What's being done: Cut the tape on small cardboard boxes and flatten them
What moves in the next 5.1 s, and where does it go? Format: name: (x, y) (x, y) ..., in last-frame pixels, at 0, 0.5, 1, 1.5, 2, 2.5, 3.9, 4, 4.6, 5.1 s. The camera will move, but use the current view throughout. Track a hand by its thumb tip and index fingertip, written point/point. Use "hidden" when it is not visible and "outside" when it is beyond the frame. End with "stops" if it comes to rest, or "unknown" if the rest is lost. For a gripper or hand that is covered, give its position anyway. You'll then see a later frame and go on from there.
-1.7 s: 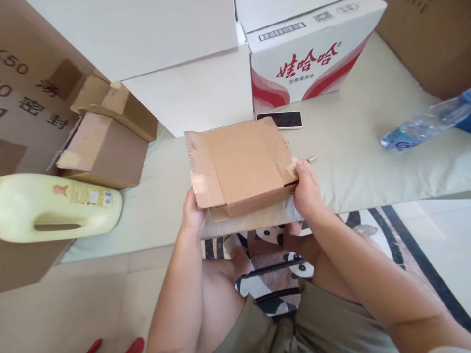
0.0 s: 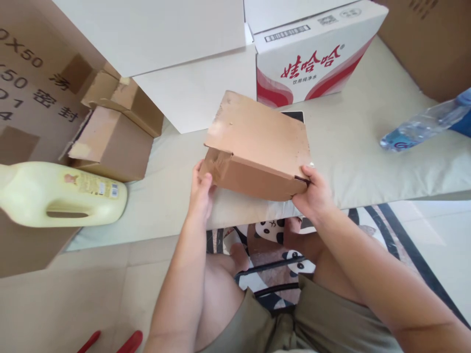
small brown cardboard box with striped flap edges: (258, 147) (253, 139) (261, 193) outside outside hidden hidden hidden hidden hidden
small brown taped cardboard box with scribbles: (112, 144) (112, 144) (112, 144) (112, 144) (112, 144) (112, 144) (175, 156) (196, 173) (225, 184) (219, 160)
left hand: (208, 172)/(209, 165) (209, 167)/(204, 162) (216, 180)/(216, 176) (209, 162)/(218, 164) (198, 162)/(208, 163) (92, 220)/(118, 227) (86, 224)/(101, 224) (109, 208)/(112, 202) (168, 184)/(176, 174) (188, 166)/(201, 169)
right hand: (299, 166)/(293, 166) (279, 173)/(278, 179) (302, 168)/(297, 167) outside outside (225, 166)/(238, 157) (169, 172)/(171, 155) (197, 178)/(201, 158) (261, 173)/(256, 165) (253, 187)/(251, 157)

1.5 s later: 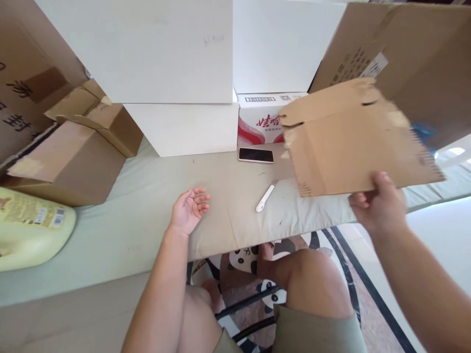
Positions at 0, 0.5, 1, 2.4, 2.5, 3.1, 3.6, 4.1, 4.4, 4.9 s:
small brown cardboard box with striped flap edges: (357, 139) (344, 80) hidden hidden hidden hidden hidden hidden hidden hidden
small brown taped cardboard box with scribbles: (68, 164) (68, 164) (68, 164) (153, 183) (176, 203) (205, 212) (202, 188) (212, 197) (209, 207) (220, 212)
white utility knife: (265, 198) (265, 198) (265, 198) (265, 198) (265, 198) (265, 198) (265, 198) (265, 198) (270, 189) (270, 194)
left hand: (193, 190)/(202, 192) (183, 189)/(193, 191) (49, 257)/(83, 264) (20, 266)/(44, 265) (66, 241)/(71, 234) (146, 212)/(158, 201) (171, 193)/(183, 195) (203, 207)/(198, 214) (188, 198)/(188, 188) (193, 203)/(195, 192)
right hand: (371, 171)/(375, 178) (373, 116)/(383, 115) (212, 195)/(223, 187) (153, 199)/(156, 181) (184, 206)/(189, 187) (243, 202)/(238, 195) (237, 215)/(235, 188) (247, 207)/(238, 208) (254, 195)/(253, 194) (265, 199)/(264, 193)

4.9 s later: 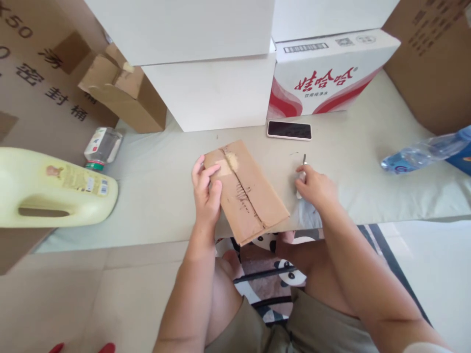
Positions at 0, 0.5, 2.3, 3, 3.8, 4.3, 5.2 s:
small brown taped cardboard box with scribbles: (244, 192) (220, 225) (245, 178) (242, 159) (252, 180) (238, 175) outside
white utility knife: (302, 176) (322, 197) hidden hidden hidden hidden (283, 172)
left hand: (218, 182)/(220, 169) (244, 192)/(248, 176) (189, 172)/(204, 167) (178, 166)/(188, 167) (207, 178)/(199, 167) (188, 176)/(196, 180) (185, 171)/(196, 172)
right hand: (297, 181)/(295, 174) (287, 191)/(290, 191) (262, 204)/(265, 175) (270, 195)/(268, 179) (292, 175)/(284, 176) (309, 164)/(286, 172) outside

